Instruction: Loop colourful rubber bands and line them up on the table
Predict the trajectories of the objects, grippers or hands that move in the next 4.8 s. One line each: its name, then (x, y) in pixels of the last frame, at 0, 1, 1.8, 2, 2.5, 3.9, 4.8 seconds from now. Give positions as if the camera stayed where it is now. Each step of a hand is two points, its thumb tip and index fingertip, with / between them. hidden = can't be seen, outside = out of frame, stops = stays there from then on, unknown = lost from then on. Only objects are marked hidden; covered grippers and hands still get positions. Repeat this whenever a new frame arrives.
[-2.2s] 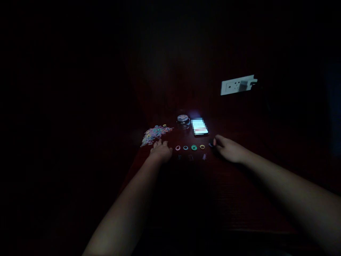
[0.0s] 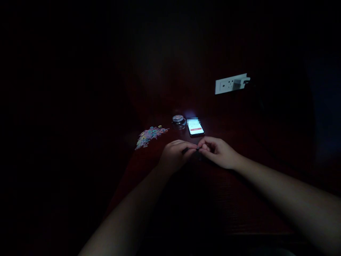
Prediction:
small purple paper clip: (198, 149) (198, 150) (197, 152) (197, 155) (200, 157) stops
left hand: (195, 150)/(197, 149) (196, 152)/(197, 151) (195, 156)/(195, 156) (194, 157)/(195, 156) (196, 164)/(199, 161) (198, 166)/(203, 160) (145, 147)/(141, 143)
right hand: (198, 150)/(199, 150) (199, 152)/(203, 155) (199, 152)/(201, 155) (202, 150)/(202, 152) (204, 152)/(203, 155) (205, 155)/(206, 158) (205, 144)/(205, 146)

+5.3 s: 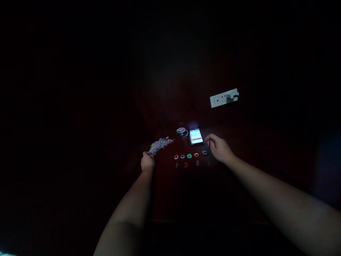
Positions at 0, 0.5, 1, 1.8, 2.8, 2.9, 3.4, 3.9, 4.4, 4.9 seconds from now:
small pale green paper clip: hidden (150, 154) (153, 154) (197, 148) (196, 149) (197, 148) (197, 149) (197, 149) stops
left hand: (152, 155)/(150, 154) (151, 155)/(149, 154) (153, 154)/(151, 152) (194, 149)/(194, 143) (195, 151)/(194, 145) (195, 151)/(195, 146) (195, 151)/(195, 147) (195, 151)/(195, 148) (195, 152)/(195, 149) (196, 154)/(196, 151)
right hand: (209, 141)/(205, 143) (210, 141)/(206, 143) (205, 144)/(202, 147) (198, 151)/(197, 150) (198, 149)/(200, 151) stops

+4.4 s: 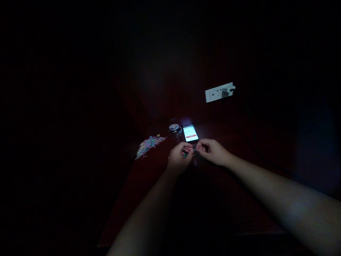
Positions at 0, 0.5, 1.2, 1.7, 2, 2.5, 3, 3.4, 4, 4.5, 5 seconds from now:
small pale green paper clip: (195, 150) (196, 151) (207, 159) (208, 161) (208, 162) (207, 162) (208, 161) (207, 161) (208, 162) (202, 162) (202, 161)
right hand: (197, 151)/(198, 152) (197, 150)/(199, 151) (210, 158)/(208, 158) (211, 161)/(209, 161) (210, 161)/(208, 160) (210, 161)/(208, 161) (210, 160)/(207, 160) (208, 160)/(206, 161) (207, 160)/(207, 161) (205, 158)/(207, 159) (205, 162)/(205, 162)

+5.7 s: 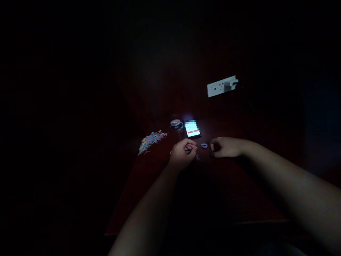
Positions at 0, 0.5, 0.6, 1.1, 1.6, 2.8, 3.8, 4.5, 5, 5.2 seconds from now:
small pink paper clip: hidden hidden hidden hidden hidden hidden (149, 152) (154, 153) (197, 146) (196, 148)
left hand: (195, 148)/(196, 145) (194, 146)/(194, 143) (192, 145)/(193, 142) (177, 138)/(178, 135) (154, 157)/(150, 154) unknown
right hand: (214, 155)/(214, 153) (209, 154)/(214, 154) (208, 153)/(214, 153) (209, 145)/(212, 148) (208, 146)/(212, 148) (208, 144)/(211, 147) (207, 145)/(211, 147) (206, 144)/(211, 147) (196, 151)/(198, 150) (196, 149)/(199, 152)

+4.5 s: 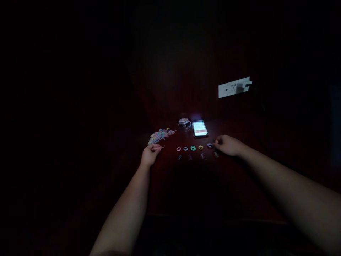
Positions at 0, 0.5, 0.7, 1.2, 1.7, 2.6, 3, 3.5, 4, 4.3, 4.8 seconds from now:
small pink paper clip: (161, 148) (202, 145) (200, 147) (198, 149) (198, 149) (189, 155) stops
left hand: (162, 149)/(160, 147) (198, 147)/(200, 145) (198, 148)/(199, 146) (196, 152)/(197, 147) (195, 150)/(196, 148) (189, 154)/(191, 153) (187, 154)/(191, 152) (189, 157)/(196, 159) (186, 156)/(193, 157) (166, 147)/(168, 140) (158, 146)/(158, 148)
right hand: (212, 145)/(217, 148) (201, 149)/(203, 149) (201, 148)/(204, 151) (200, 150)/(201, 152) (201, 151)/(202, 153) (202, 149)/(205, 152) (202, 149)/(206, 152) (202, 149)/(205, 151) (202, 149)/(206, 151) (205, 145)/(208, 148) (205, 144)/(209, 147)

